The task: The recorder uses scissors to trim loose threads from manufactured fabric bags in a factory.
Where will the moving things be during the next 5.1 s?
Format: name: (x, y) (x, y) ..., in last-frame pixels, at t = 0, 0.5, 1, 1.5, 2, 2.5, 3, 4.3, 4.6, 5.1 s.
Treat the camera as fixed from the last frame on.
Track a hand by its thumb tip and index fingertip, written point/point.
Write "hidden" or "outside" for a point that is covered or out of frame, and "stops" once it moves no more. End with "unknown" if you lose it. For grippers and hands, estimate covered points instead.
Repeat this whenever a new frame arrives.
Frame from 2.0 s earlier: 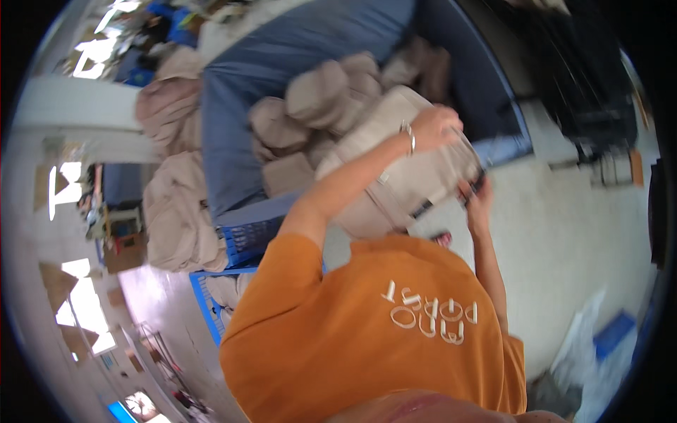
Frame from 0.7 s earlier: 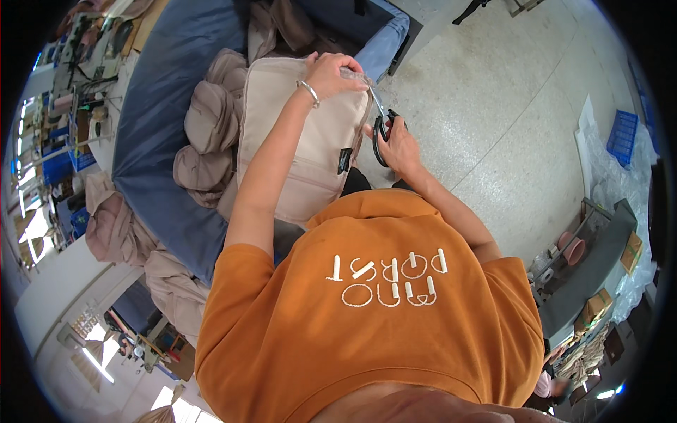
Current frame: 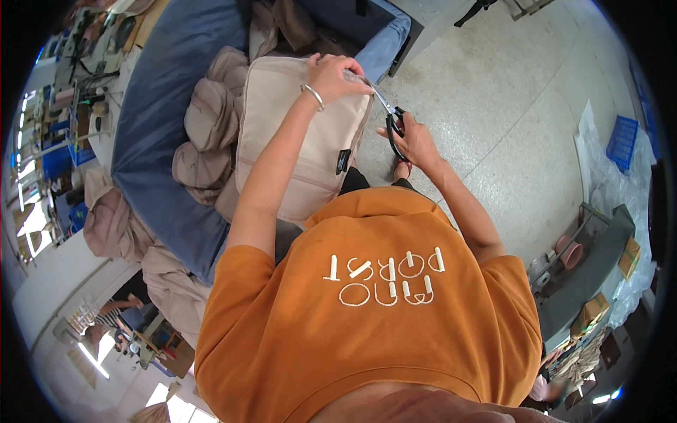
black-handled scissors: (394, 118) (398, 115) (398, 110) (343, 60) (383, 101) (353, 80) (370, 83) (368, 105) (367, 103) (373, 98)
left hand: (369, 93)/(356, 81) (374, 101)/(361, 83) (372, 100)/(361, 76) (326, 154)/(294, 144) (220, 181)/(222, 180) (230, 92)/(230, 91) (319, 78)/(317, 78) (316, 78)/(314, 79) (317, 78)/(317, 79) (293, 65)/(293, 59)
right hand: (380, 131)/(403, 128) (388, 131)/(411, 117) (391, 130)/(413, 116) (345, 75)/(358, 64) (373, 115)/(380, 109) (350, 93)/(362, 85) (358, 95)/(374, 93) (361, 115)/(385, 104) (361, 114)/(383, 102) (364, 109)/(387, 103)

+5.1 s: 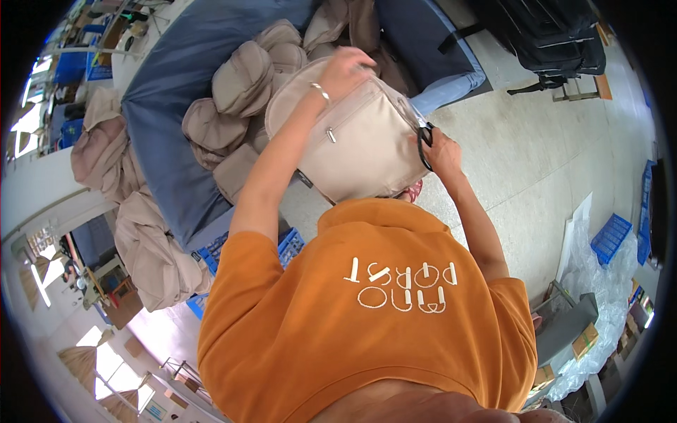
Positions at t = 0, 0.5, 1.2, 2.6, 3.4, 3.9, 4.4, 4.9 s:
black-handled scissors: (423, 132) (437, 142) (483, 162) (437, 135) (433, 131) (432, 117) (427, 109) (415, 144)
beige fabric bag: (349, 132) (348, 127) (395, 109) (371, 123) (369, 124) (366, 126) (357, 132) (342, 131)
left hand: (368, 70)/(369, 65) (282, 111)/(289, 113) (370, 163)/(382, 143) (370, 203)/(377, 188) (368, 204)/(377, 191) (367, 207)/(375, 194) (339, 200)/(316, 187) (292, 181)/(292, 179)
right hand: (413, 139)/(433, 142) (427, 139)/(435, 153) (481, 154)/(467, 162) (425, 141)/(449, 145) (420, 134)/(444, 143) (419, 119)/(441, 128) (414, 120)/(421, 123) (403, 144)/(404, 148)

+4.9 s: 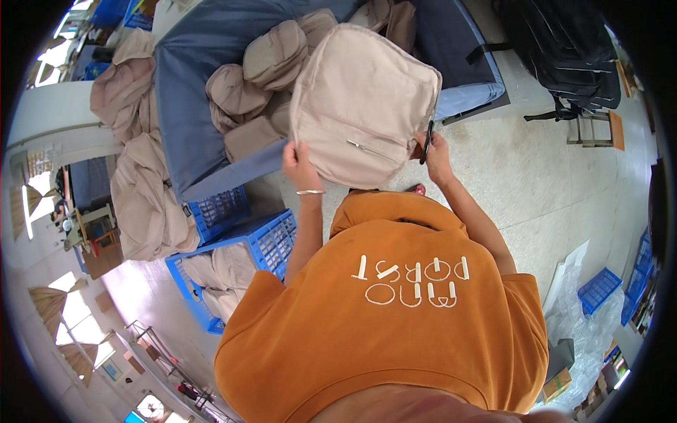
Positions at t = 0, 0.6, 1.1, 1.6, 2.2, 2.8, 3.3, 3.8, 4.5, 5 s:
black-handled scissors: (428, 137) (454, 82) (444, 96) (442, 112) (442, 134) (423, 136) (428, 137) (438, 134) (443, 129) (441, 128)
beige fabric bag: (363, 108) (322, 119) (348, 116) stops
left hand: (304, 144)/(304, 142) (218, 95)/(224, 86) (409, 92)/(411, 86) (419, 100)/(413, 101) (418, 113)/(414, 96) (415, 112)/(416, 97) (419, 113)/(416, 96) (422, 115)/(414, 97) (423, 120)/(416, 83) (424, 123)/(412, 79)
right hand: (417, 135)/(418, 140) (426, 85)/(439, 78) (418, 102)/(431, 105) (424, 115)/(431, 116) (433, 130)/(433, 137) (407, 143)/(433, 151) (417, 148)/(439, 152) (429, 146)/(450, 142) (435, 142)/(455, 135) (435, 145)/(457, 131)

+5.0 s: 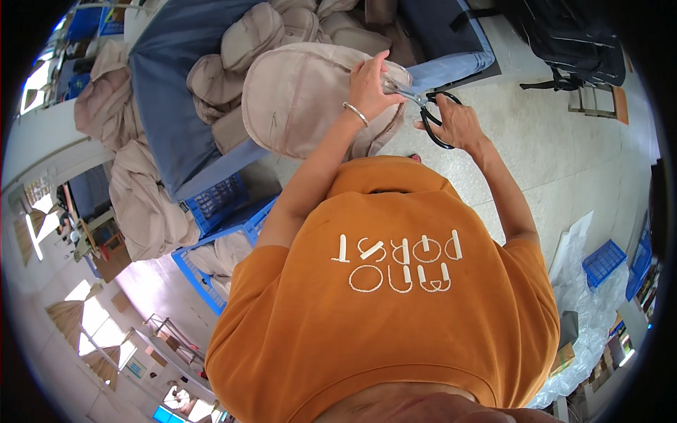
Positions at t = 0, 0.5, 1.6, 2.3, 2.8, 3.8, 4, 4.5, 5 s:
black-handled scissors: (424, 105) (423, 104) (387, 70) (394, 67) (351, 59) (413, 67) (412, 67) (423, 94) (427, 141)
beige fabric bag: (319, 100) (320, 100) (322, 98) (320, 97) (319, 97) (346, 105) (348, 103) (351, 108) (351, 108)
left hand: (405, 100)/(388, 55) (406, 100)/(386, 54) (330, 59)/(328, 51) (281, 63)/(262, 53) (325, 146)/(324, 152) (289, 114)/(289, 117) (308, 79)/(293, 69) (387, 58)/(396, 49) (389, 67)/(386, 63)
right hand: (418, 124)/(443, 107) (420, 123)/(440, 109) (389, 80)/(399, 73) (395, 77)/(404, 71) (361, 66)/(363, 56) (402, 83)/(408, 78) (405, 85)/(405, 73) (408, 105)/(420, 105) (414, 148)/(431, 150)

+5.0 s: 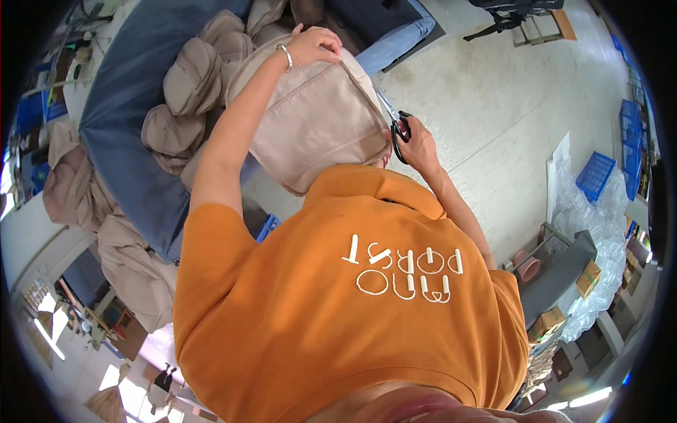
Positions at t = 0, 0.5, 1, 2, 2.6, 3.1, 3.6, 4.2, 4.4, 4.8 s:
black-handled scissors: (396, 122) (389, 118) (386, 120) (372, 104) (366, 100) (364, 96) (369, 96) (393, 87) (397, 79) (391, 58)
beige fabric bag: (312, 114) (310, 119) (309, 118) (308, 118) (308, 115) (307, 115) (309, 112) (315, 91) (308, 80) (312, 111)
left hand: (337, 62)/(333, 59) (326, 55)/(323, 55) (327, 56)/(324, 55) (327, 56)/(325, 55) (327, 58)/(326, 56) (329, 59)/(327, 57) (293, 66)/(281, 50) (290, 135)/(288, 146) (303, 139)/(281, 133) (293, 202)/(277, 198)
right hand: (385, 132)/(403, 129) (383, 133)/(403, 118) (380, 132)/(401, 129) (362, 118)/(390, 111) (356, 111)/(383, 107) (353, 109)/(381, 108) (355, 103)/(382, 103) (379, 73)/(382, 87) (390, 59)/(387, 78) (379, 44)/(381, 63)

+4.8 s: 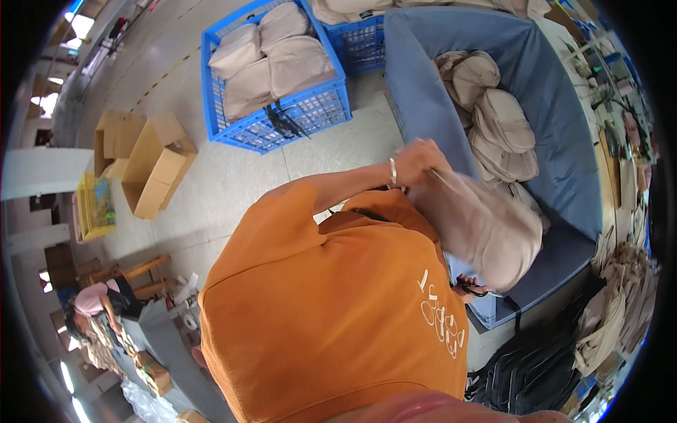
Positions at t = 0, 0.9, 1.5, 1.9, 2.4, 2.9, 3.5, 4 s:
black-handled scissors: (476, 289) (467, 277) (501, 276) (496, 277) (480, 285) (477, 284) (502, 287) (454, 324)
beige fabric bag: (478, 224) (241, 84) (241, 84) hidden hidden hidden hidden hidden
beige fabric bag: (506, 121) (506, 121) (506, 121) (506, 121) (505, 122) (502, 121) (540, 226) (500, 258)
left hand: (434, 182)/(446, 172) (298, 163)/(287, 160) (385, 116)/(382, 114) (482, 153)/(479, 151) (490, 153)/(488, 149) (501, 129)/(500, 128) (544, 196)/(545, 190) (442, 241)/(444, 243)
right hand: (491, 285)/(473, 280) (482, 269)/(467, 270) (504, 268)/(494, 274) (495, 268)/(492, 279) (476, 274)/(481, 287) (473, 276)/(480, 287) (502, 278)/(496, 275) (459, 320)/(454, 314)

